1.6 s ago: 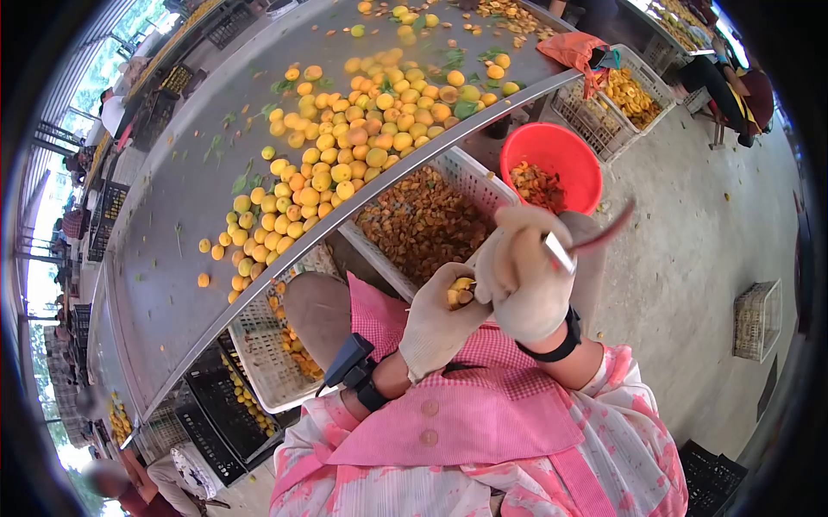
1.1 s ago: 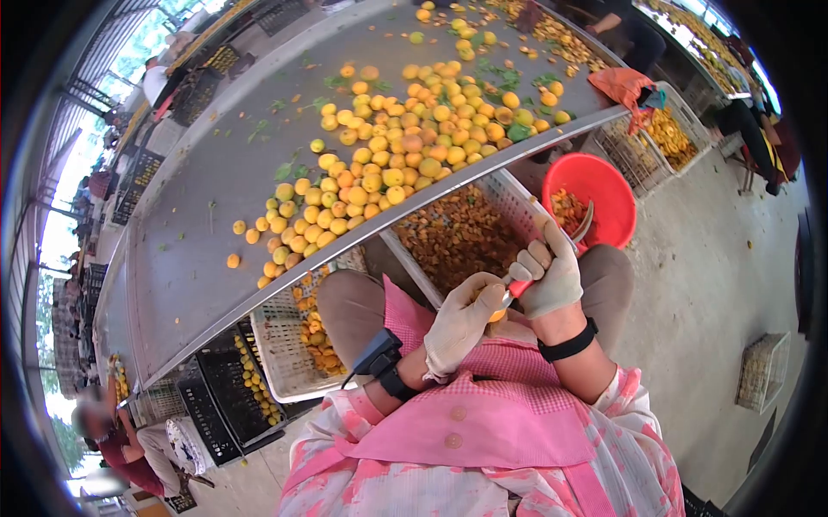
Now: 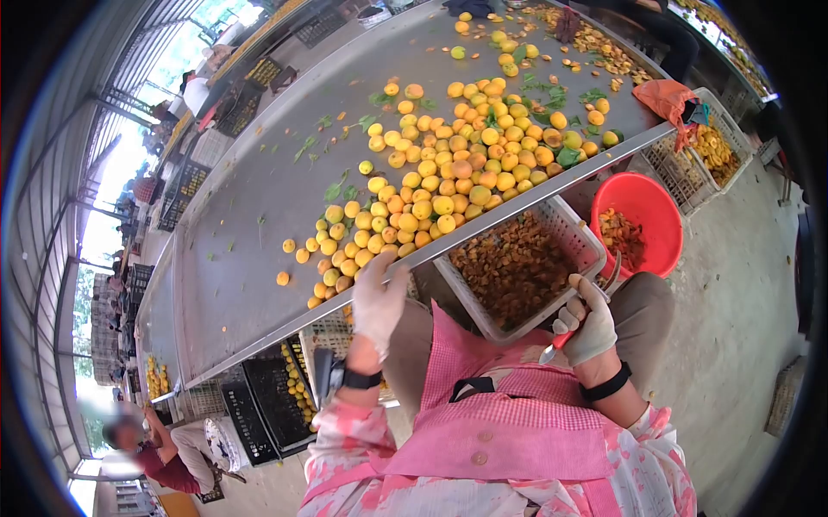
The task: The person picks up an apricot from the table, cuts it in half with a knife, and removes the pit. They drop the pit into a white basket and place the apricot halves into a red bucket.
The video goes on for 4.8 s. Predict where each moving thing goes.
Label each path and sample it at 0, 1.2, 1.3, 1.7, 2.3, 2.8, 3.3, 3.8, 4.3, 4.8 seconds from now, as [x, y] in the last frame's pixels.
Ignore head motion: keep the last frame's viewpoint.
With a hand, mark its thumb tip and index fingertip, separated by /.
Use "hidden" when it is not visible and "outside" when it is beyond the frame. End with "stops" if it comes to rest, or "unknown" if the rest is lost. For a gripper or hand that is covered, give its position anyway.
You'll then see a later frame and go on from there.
curved knife with red handle: [591, 308] [561, 318] [560, 321] [563, 331] [560, 338] [556, 323] [560, 326] [562, 330] [558, 341] [556, 343]
yellow-green apricot with orange blush: hidden [509, 297] [508, 304] [521, 321] [531, 332] [535, 321] [533, 312] [523, 307] [525, 314] [535, 323]
left hand: [402, 268]/[391, 256] [510, 314]/[510, 275] [514, 322]/[514, 284] [525, 339]/[529, 304] [540, 355]/[541, 313] [540, 339]/[537, 302] [539, 328]/[530, 292] [517, 319]/[520, 287] [522, 327]/[528, 296] [533, 337]/[541, 307]
right hand: [585, 280]/[575, 279] [566, 318]/[547, 289] [565, 322]/[546, 294] [568, 339]/[548, 298] [557, 356]/[550, 294] [574, 309]/[553, 355] [578, 313]/[571, 359] [559, 339]/[560, 292] [547, 352]/[561, 300] [544, 355]/[561, 299]

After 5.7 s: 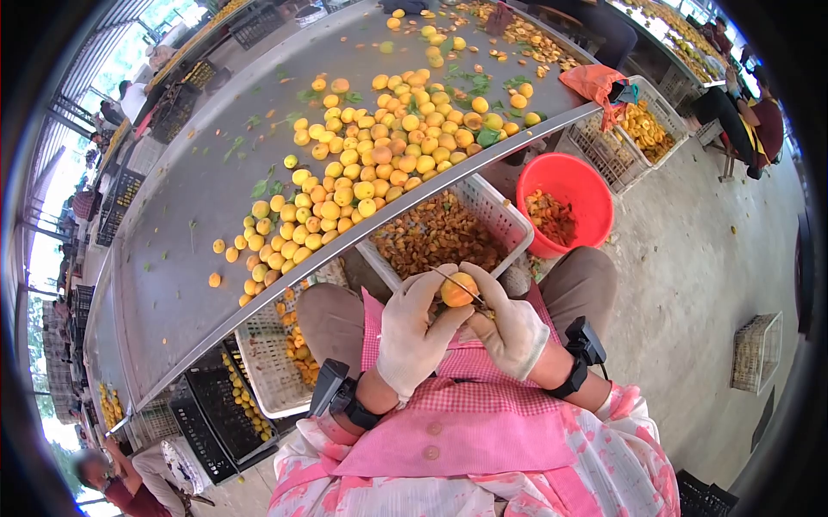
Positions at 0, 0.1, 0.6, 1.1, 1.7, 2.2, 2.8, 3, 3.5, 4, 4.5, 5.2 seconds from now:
curved knife with red handle: [483, 305] [481, 305] [479, 309] [478, 311] [475, 318] [475, 321] [474, 314] [515, 290] [534, 282] [599, 291] [576, 302] [588, 259]
yellow-green apricot with orange blush: [458, 290] [456, 288] [455, 289] [458, 292] [461, 300] [457, 303] [419, 308] [293, 330] [339, 313] [487, 310] [486, 315] [486, 320]
left hand: [462, 305]/[451, 269] [462, 306]/[454, 273] [460, 305]/[449, 267] [469, 310]/[457, 274] [464, 315]/[458, 278] [457, 318]/[454, 284] [415, 314]/[418, 301] [301, 339]/[296, 328] [344, 323]/[338, 291] [497, 322]/[500, 298] [497, 328]/[494, 301] [492, 333]/[502, 312]
right hand: [465, 319]/[472, 263] [463, 317]/[471, 261] [461, 319]/[473, 261] [462, 324]/[474, 266] [459, 330]/[472, 273] [463, 323]/[477, 270] [470, 320]/[456, 277] [493, 298]/[482, 266] [509, 280]/[509, 315] [556, 271]/[558, 301] [519, 295]/[529, 306] [566, 239]/[560, 283]

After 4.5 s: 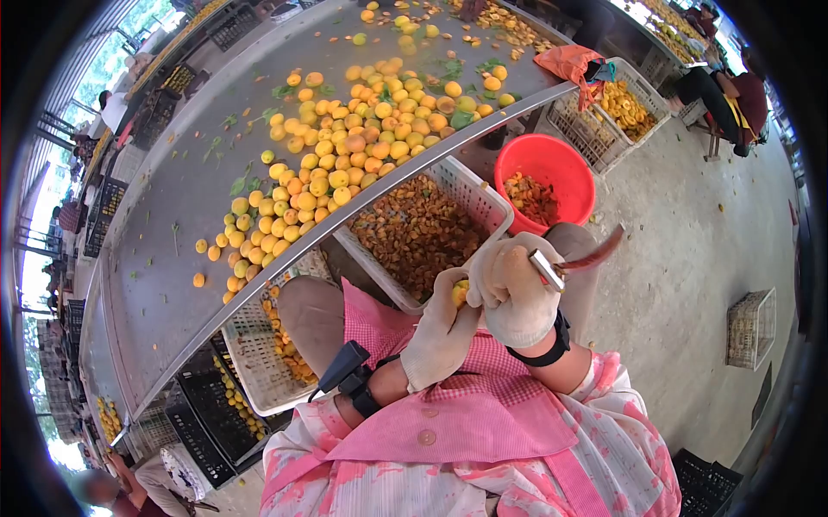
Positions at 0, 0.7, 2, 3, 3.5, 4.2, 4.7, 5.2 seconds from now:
curved knife with red handle: [550, 270] [560, 226] [449, 260] [454, 283] [444, 265] [435, 247] [447, 240] [439, 253]
yellow-green apricot with orange blush: [462, 293] [461, 297] hidden [422, 284] [412, 277] [409, 257] [418, 252] [341, 280]
left hand: [474, 305]/[469, 279] [468, 310]/[477, 289] [425, 284]/[437, 275] [422, 285]/[435, 278] [391, 269]/[418, 276] [396, 264]/[412, 254] [392, 259]/[401, 245] [338, 284]/[340, 270]
right hand: [489, 266]/[500, 277] [535, 206]/[532, 252] [430, 274]/[421, 262] [428, 306]/[412, 274] [419, 289]/[405, 262] [413, 268]/[406, 243] [426, 261]/[420, 238] [421, 272]/[409, 251]

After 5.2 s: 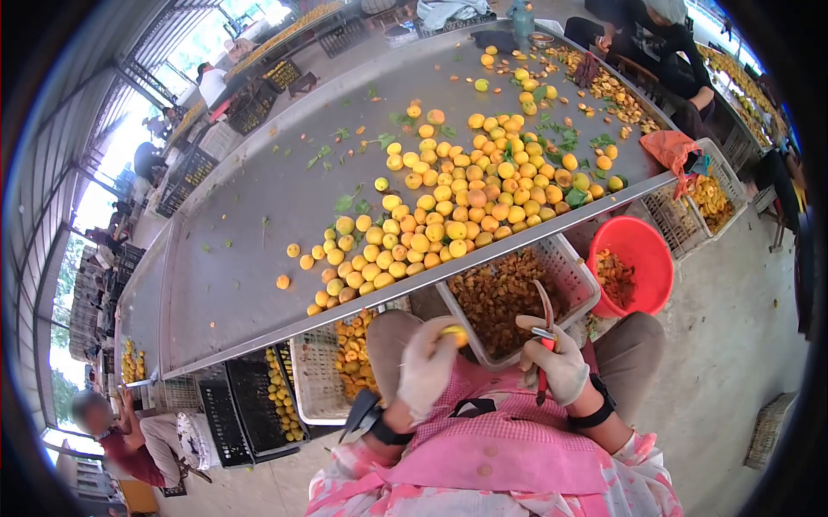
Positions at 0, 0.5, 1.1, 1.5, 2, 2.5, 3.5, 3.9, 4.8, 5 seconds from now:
curved knife with red handle: [549, 333] [574, 324] [609, 290] [599, 286] [607, 309] [588, 342] [555, 339] [569, 337] [568, 362] [568, 366]
yellow-orange apricot: hidden hidden [415, 154] [416, 157] [409, 168] [410, 238] [523, 345] [528, 360] [536, 355] [537, 359]
small yellow apricot: [382, 184] [382, 184] [396, 145] stops
left hand: [451, 340]/[455, 326] [360, 275]/[353, 263] [426, 164]/[407, 145] [427, 167]/[415, 151] [413, 177]/[407, 158] [419, 249]/[406, 225] [533, 364]/[525, 327] [535, 381]/[534, 342] [528, 360]/[544, 336] [535, 369]/[544, 340]
right hand: [531, 348]/[522, 324] [561, 334]/[550, 327] [596, 299]/[585, 301] [587, 294]/[576, 296] [592, 316]/[582, 316] [569, 353]/[559, 351] [541, 354]/[546, 340] [555, 349]/[556, 347] [560, 375]/[558, 325] [557, 375]/[560, 329]

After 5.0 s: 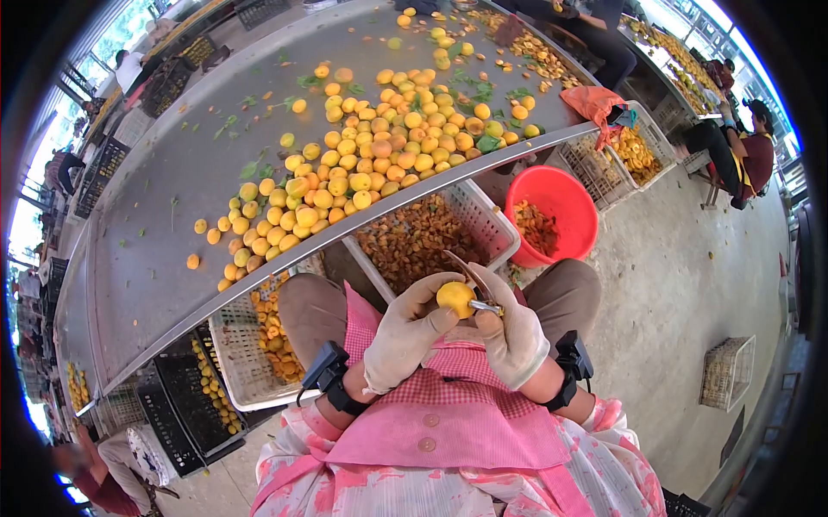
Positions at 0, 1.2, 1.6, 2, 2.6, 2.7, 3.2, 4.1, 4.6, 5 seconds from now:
curved knife with red handle: [492, 304] [479, 296] [490, 296] [495, 272] [499, 283] [497, 293] [481, 318] [478, 319] [471, 308] [473, 309]
yellow-orange apricot: [455, 300] [451, 292] [425, 279] [445, 291] [435, 285] [435, 286] [446, 296] [455, 300] [447, 290] [446, 293]
left hand: [454, 310]/[460, 280] [449, 302]/[434, 269] [417, 286]/[424, 260] [452, 312]/[440, 267] [438, 300]/[439, 267] [433, 296]/[444, 271] [447, 307]/[453, 275] [468, 315]/[461, 281] [453, 303]/[458, 285] [451, 308]/[439, 271]
right hand: [479, 314]/[477, 266] [502, 281]/[493, 327] [491, 303]/[479, 265] [475, 298]/[473, 268] [489, 300]/[483, 269] [489, 304]/[487, 265] [471, 332]/[482, 274] [462, 331]/[479, 271] [453, 316]/[463, 267] [456, 320]/[459, 276]

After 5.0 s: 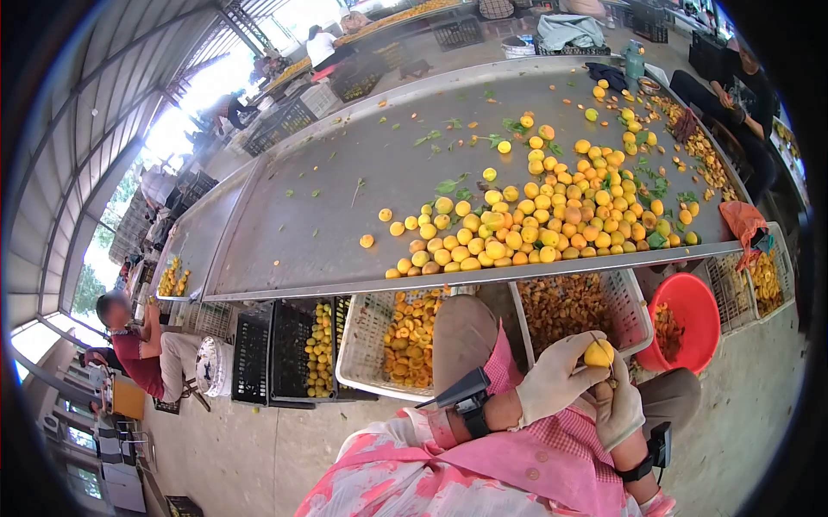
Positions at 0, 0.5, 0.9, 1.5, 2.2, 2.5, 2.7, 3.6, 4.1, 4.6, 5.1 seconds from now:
curved knife with red handle: [611, 376] [613, 381] [605, 383] [613, 390] [603, 385] [603, 394] stops
yellow-orange apricot: [599, 354] [597, 357] [595, 358] [600, 370] [589, 365] [591, 375] stops
left hand: [600, 367]/[602, 335] [602, 368]/[603, 339] [598, 367]/[606, 344] [606, 385]/[607, 347] [598, 383]/[595, 345] [602, 393]/[595, 362] [601, 397]/[588, 370] [598, 408]/[601, 370] [596, 396]/[600, 351] [594, 390]/[596, 352] [601, 396]/[597, 366]
right hand: [596, 380]/[610, 346] [599, 386]/[614, 349] [594, 392]/[617, 348] [595, 398]/[620, 349] [583, 393]/[605, 350] [584, 394]/[597, 348] [584, 399]/[593, 357] [582, 403]/[607, 348] [584, 396]/[610, 345] [586, 392]/[604, 347] [586, 399]/[595, 352]

